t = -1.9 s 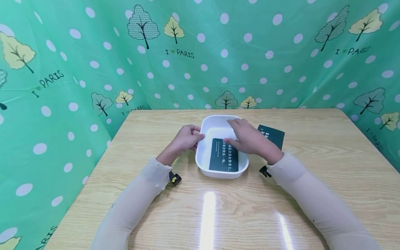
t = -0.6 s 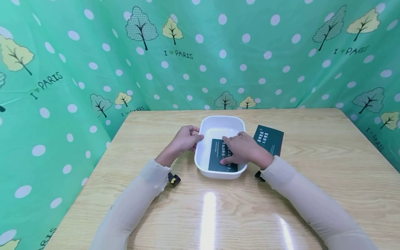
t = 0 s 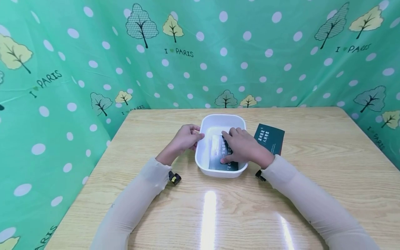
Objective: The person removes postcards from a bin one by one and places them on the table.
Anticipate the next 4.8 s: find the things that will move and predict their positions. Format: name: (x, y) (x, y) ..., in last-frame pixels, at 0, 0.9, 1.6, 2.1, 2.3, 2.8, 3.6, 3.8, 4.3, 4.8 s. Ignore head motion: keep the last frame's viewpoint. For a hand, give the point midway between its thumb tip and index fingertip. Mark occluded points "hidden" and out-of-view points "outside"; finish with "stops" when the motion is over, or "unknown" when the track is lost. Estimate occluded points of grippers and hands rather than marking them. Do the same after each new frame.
dark green postcard with two long lines of white text: (224, 153) (223, 151) (222, 146) (226, 134) (230, 130) (241, 118) (267, 114) (271, 118) (267, 134) (268, 137)
right hand: (220, 148) (218, 142) (222, 127) (230, 115) (236, 111) (252, 98) (281, 93) (283, 97) (273, 113) (265, 124)

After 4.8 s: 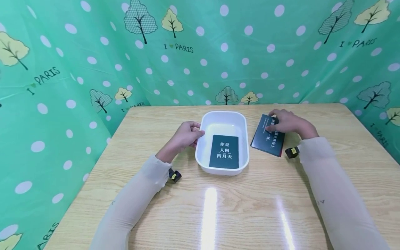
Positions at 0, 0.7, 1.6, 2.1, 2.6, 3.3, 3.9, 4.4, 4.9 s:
right hand: (266, 122) (268, 128) (255, 115) (237, 118) (224, 131) (219, 146) stops

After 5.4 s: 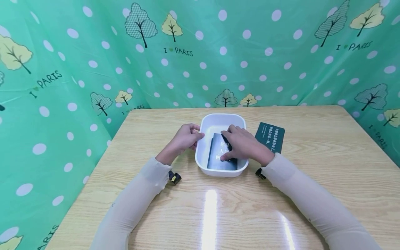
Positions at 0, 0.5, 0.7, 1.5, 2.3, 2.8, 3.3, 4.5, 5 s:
dark green postcard with large white text 你是人间四月天: (223, 151) (222, 149) (224, 148) (244, 123) (266, 121) (269, 128) (269, 136) (269, 140) (268, 140)
right hand: (219, 146) (220, 133) (222, 129) (251, 100) (274, 97) (275, 108) (271, 117) (264, 124) (251, 119)

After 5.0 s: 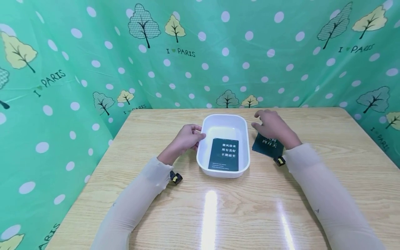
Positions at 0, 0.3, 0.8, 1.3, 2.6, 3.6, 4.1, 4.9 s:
dark green postcard with three short lines of white text and fine print: (224, 155) (224, 155) (224, 155) (224, 155) (223, 152) (221, 149) (222, 140) (249, 113)
right hand: (253, 120) (242, 119) (225, 132) (219, 144) (220, 147) (223, 131) (228, 121) (266, 93)

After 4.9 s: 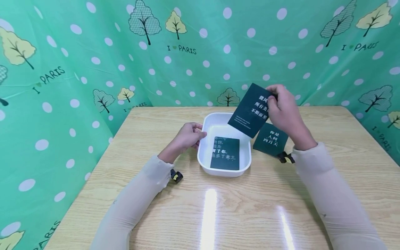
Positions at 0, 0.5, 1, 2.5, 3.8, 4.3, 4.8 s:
dark green postcard with three short lines of white text and fine print: (251, 111) (273, 108) (275, 125) (271, 140) stops
right hand: (268, 91) (291, 89) (286, 102) (272, 129) (242, 118) (228, 128) (223, 139)

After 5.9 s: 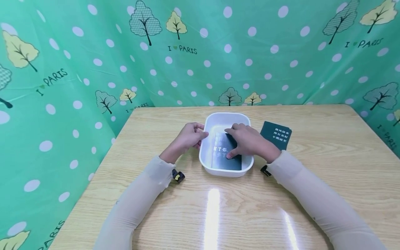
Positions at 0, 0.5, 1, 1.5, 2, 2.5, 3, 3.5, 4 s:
dark green postcard with shiny silver lettering: (227, 151) (226, 147) (227, 142) (239, 126) (258, 116) (274, 115) (278, 127) (274, 135) (274, 137)
right hand: (224, 144) (226, 132) (231, 120) (249, 103) (271, 91) (291, 92) (288, 106) (276, 116) (275, 125)

